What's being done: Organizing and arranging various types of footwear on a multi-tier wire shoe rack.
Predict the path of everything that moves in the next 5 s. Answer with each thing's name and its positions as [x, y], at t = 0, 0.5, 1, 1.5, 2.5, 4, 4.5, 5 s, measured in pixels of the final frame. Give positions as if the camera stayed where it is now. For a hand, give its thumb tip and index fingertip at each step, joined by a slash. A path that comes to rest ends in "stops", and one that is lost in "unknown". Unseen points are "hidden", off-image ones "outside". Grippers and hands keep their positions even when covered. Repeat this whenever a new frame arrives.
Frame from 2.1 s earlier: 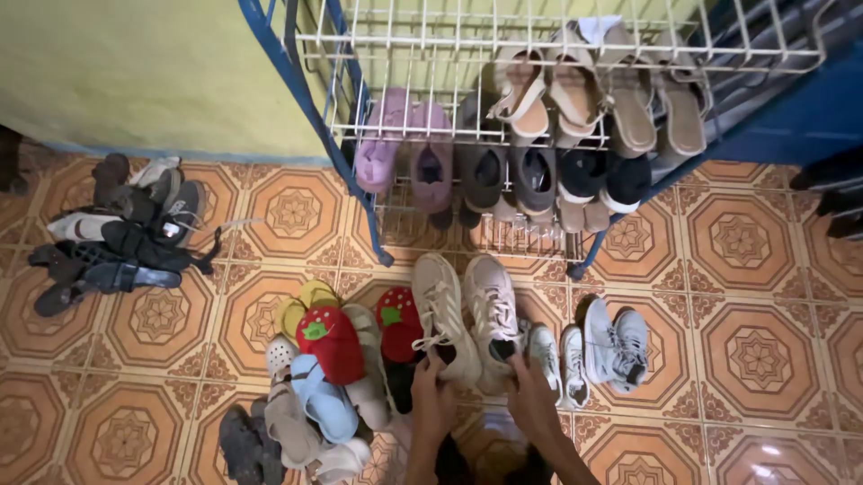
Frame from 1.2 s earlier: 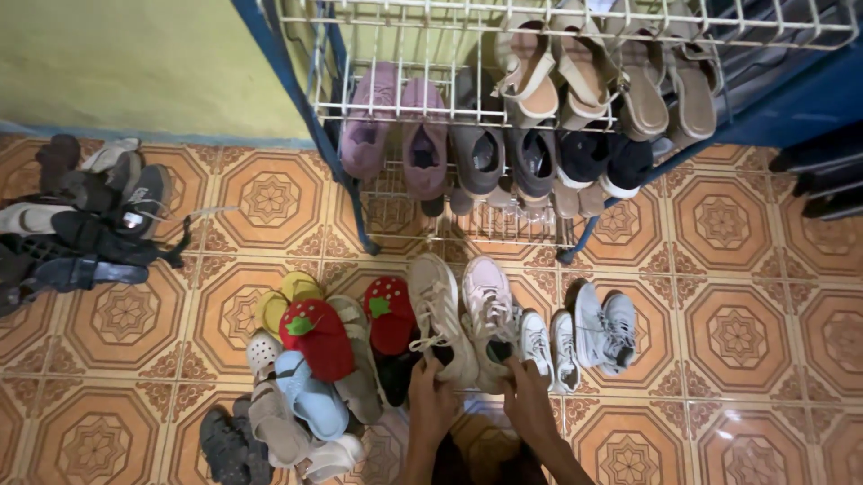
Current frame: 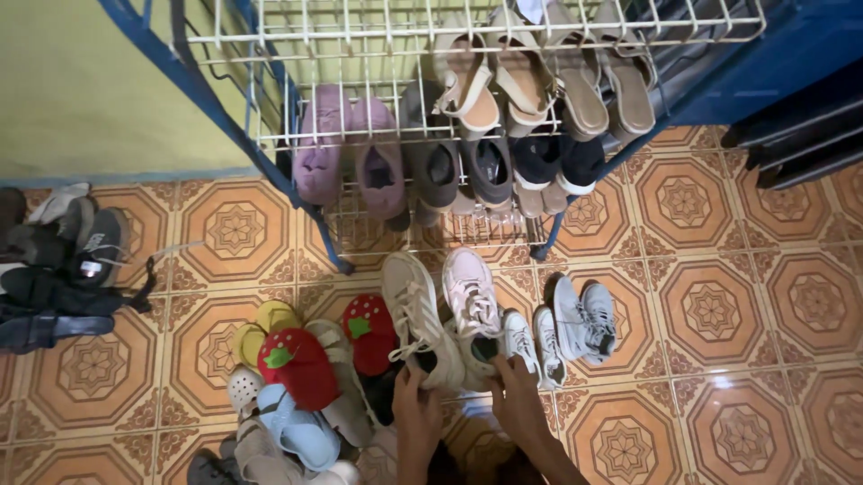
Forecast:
pale pink sneaker: [419, 321] [403, 313] [391, 298] [411, 322] [469, 325] [339, 151] [316, 109] [304, 69]
pale pink sneaker: [473, 314] [462, 303] [452, 287] [461, 317] [517, 322] [403, 146] [381, 99] [369, 64]
left hand: [432, 389]/[423, 363] [427, 387]/[414, 367] [417, 374]/[403, 353] [423, 393]/[412, 370] [477, 387]/[468, 367] [352, 229]/[344, 194] [326, 182]/[326, 159] [319, 136]/[313, 105]
right hand: [491, 382]/[493, 359] [483, 372]/[483, 354] [473, 363]/[479, 348] [483, 382]/[483, 362] [537, 384]/[537, 364] [440, 218]/[430, 193] [393, 161]/[392, 142] [381, 122]/[371, 106]

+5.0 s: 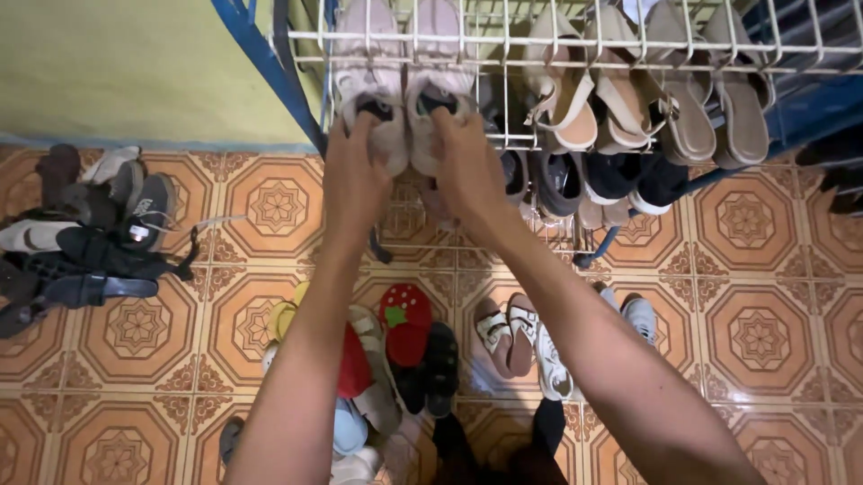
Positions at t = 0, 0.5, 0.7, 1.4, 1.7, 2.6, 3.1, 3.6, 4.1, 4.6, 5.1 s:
pale pink sneaker: [369, 81] [374, 92] [380, 104] hidden hidden hidden hidden hidden hidden hidden hidden
pale pink sneaker: [440, 78] [439, 87] [442, 101] hidden hidden hidden hidden hidden hidden hidden hidden
red strawberry slipper: [353, 364] [353, 364] [353, 364] [353, 364] [353, 364] [352, 378] [346, 388] [380, 380] [418, 371] [451, 327] [451, 272]
red strawberry slipper: [405, 322] [405, 322] [405, 322] [405, 322] [405, 322] [413, 319] [389, 331] [404, 342] [386, 328] [401, 305] [406, 249]
left hand: [375, 152]/[373, 119] [394, 177]/[376, 115] [410, 216]/[380, 158] [403, 399]/[375, 383] [382, 413]/[357, 408] [354, 387]/[348, 380] [366, 386]/[362, 377] [389, 387]/[392, 378] [391, 364]/[387, 354] [399, 334]/[396, 329] [405, 280]/[399, 269]
right hand: [445, 144]/[436, 125] [462, 162]/[463, 98] [497, 193]/[507, 138] [448, 353]/[454, 333] [434, 371]/[439, 361] [421, 347]/[423, 354] [407, 378]/[404, 372] [415, 387]/[417, 384] [434, 375]/[435, 365] [469, 331]/[462, 329] [466, 279]/[468, 273]

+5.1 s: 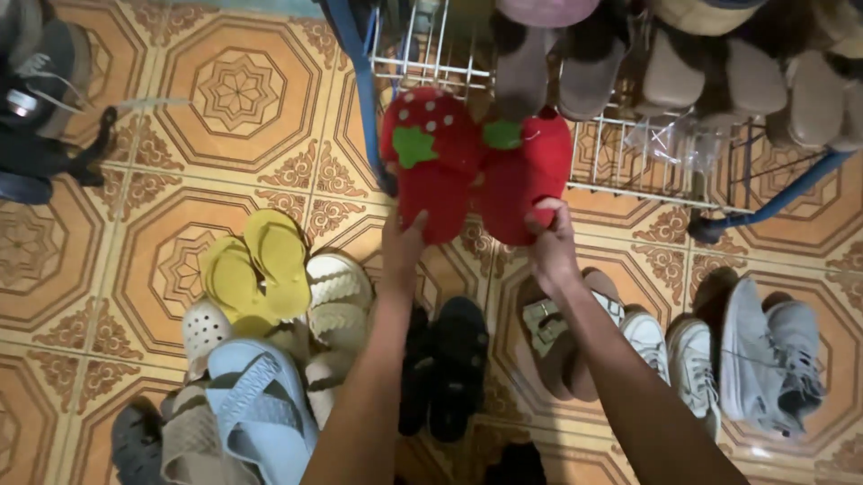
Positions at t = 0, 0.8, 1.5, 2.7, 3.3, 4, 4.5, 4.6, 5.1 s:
red strawberry slipper: [522, 174] [509, 162] [480, 127] [478, 108] [473, 134] stops
red strawberry slipper: [430, 160] [437, 146] [428, 126] [428, 106] [432, 121] stops
yellow flip-flop: [232, 284] [232, 284] [232, 284] [232, 284] [239, 265] [273, 261] [366, 238] [399, 249] [496, 260]
yellow flip-flop: [279, 263] [279, 263] [279, 263] [279, 263] [279, 263] [309, 254] [423, 212] [466, 216] [574, 261]
left hand: [424, 213]/[416, 197] [427, 179]/[425, 170] [437, 173]/[411, 147] [426, 151]/[425, 149] [276, 267]/[239, 277] [314, 286]/[301, 278] [381, 270]/[370, 246] [405, 276]/[393, 250] [480, 295]/[472, 266]
right hand: [530, 219]/[534, 208] [522, 184]/[542, 170] [484, 162]/[508, 148] [489, 149]/[504, 139] [342, 265]/[348, 277] [326, 276]/[326, 275] [442, 265]/[439, 250] [474, 268]/[478, 260] [560, 300]/[565, 296]

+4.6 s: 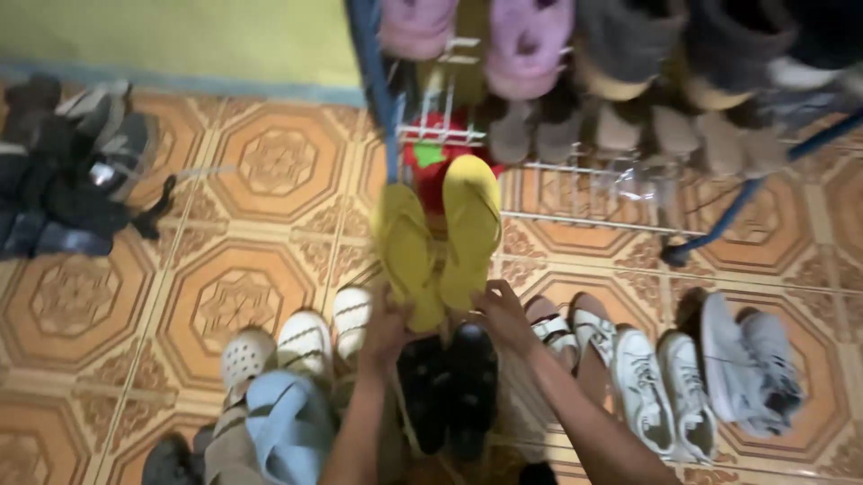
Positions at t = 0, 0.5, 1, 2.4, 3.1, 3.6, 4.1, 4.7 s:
yellow flip-flop: [409, 256] [518, 266] [551, 246] [549, 188] [552, 172] stops
yellow flip-flop: [469, 232] [583, 256] [610, 246] [596, 185] [597, 172] stops
brown sandal with white buckle straps: [552, 331] [552, 331] [552, 331] [552, 331] [552, 331] [545, 336] [544, 306] [589, 227]
brown sandal with white buckle straps: [592, 339] [592, 339] [592, 339] [592, 339] [592, 339] [583, 337] [576, 318] [649, 272]
left hand: [410, 297]/[398, 275] [484, 316]/[475, 290] [504, 308]/[498, 278] [518, 220]/[511, 203] [522, 328]/[516, 331] [527, 387]/[523, 387] [522, 340]/[513, 334] [531, 319]/[509, 290]
right hand: [477, 293]/[480, 286] [564, 315]/[568, 311] [583, 305]/[586, 304] [578, 217]/[580, 224] [600, 339]/[612, 341] [568, 360]/[597, 357] [565, 345]/[572, 346] [631, 328]/[639, 316]

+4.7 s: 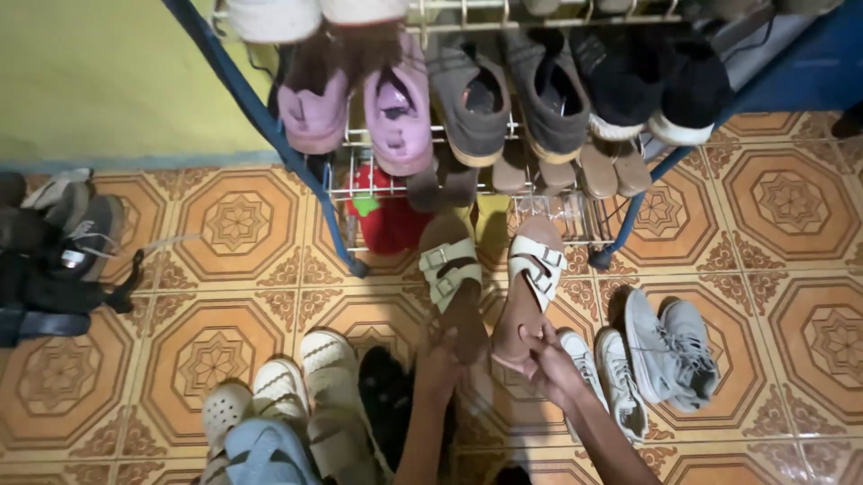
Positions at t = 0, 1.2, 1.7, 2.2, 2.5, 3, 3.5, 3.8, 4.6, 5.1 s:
brown sandal with white buckle straps: [452, 283] [337, 299] [349, 248] [348, 211] [346, 215] [343, 202] [355, 204] [353, 193] [320, 164] [320, 164]
brown sandal with white buckle straps: [530, 290] [425, 282] [410, 234] [402, 197] [386, 193] [397, 205] [400, 196] [386, 179] [360, 159] [360, 159]
left hand: [454, 336]/[439, 314] [354, 371]/[340, 340] [359, 312]/[351, 290] [361, 271]/[349, 255] [360, 277]/[352, 263] [361, 243]/[345, 227] [363, 244]/[351, 228] [360, 229]/[352, 209] [354, 208]/[350, 204] [317, 240]/[340, 200]
right hand: [524, 333]/[539, 319] [452, 363]/[467, 325] [444, 297]/[450, 285] [431, 248]/[429, 243] [415, 226]/[407, 225] [421, 231]/[420, 230] [422, 230]/[426, 230] [410, 207]/[409, 205] [410, 193]/[408, 218] [383, 235]/[425, 182]

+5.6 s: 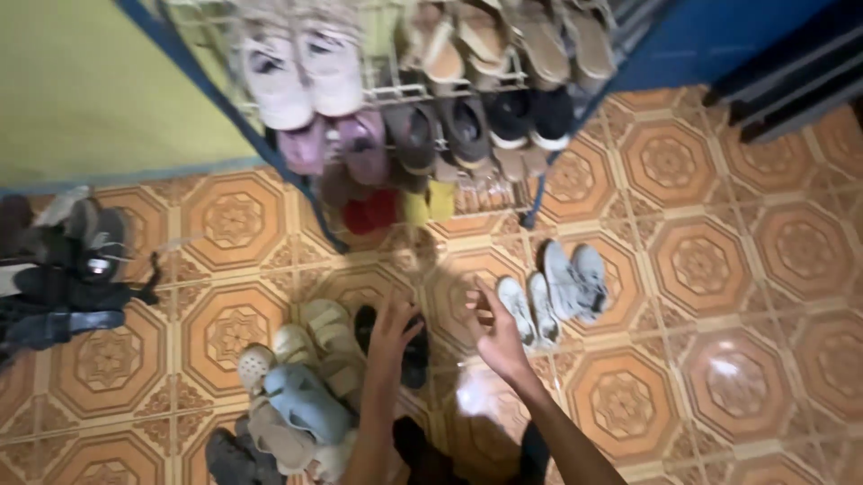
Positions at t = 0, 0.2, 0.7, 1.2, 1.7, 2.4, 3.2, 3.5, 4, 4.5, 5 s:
pair of white sneakers: [529, 310] [529, 310] [529, 310] [529, 310] [495, 298] [497, 302] [496, 319] [494, 330] [509, 362] [491, 365] [452, 408]
pair of light gray running shoes: [574, 280] [574, 280] [574, 280] [574, 280] [543, 263] [554, 281] [558, 297] [571, 300] [609, 307] [629, 300] [624, 332]
left hand: [402, 308]/[396, 290] [442, 330]/[432, 311] [518, 335]/[501, 313] [523, 348]/[518, 325] [515, 344]/[509, 331] [505, 333]/[506, 326] [504, 351]/[504, 338] [504, 379]/[499, 358] [525, 397]/[507, 356] [509, 417]/[494, 368] [480, 463]/[456, 408]
right hand: [466, 314]/[478, 282] [498, 330]/[502, 310] [549, 316]/[552, 302] [544, 311]/[550, 290] [537, 309]/[543, 291] [542, 315]/[547, 297] [536, 321]/[555, 308] [552, 335]/[567, 312] [595, 360]/[602, 326] [612, 384]/[623, 329] [605, 425]/[620, 354]

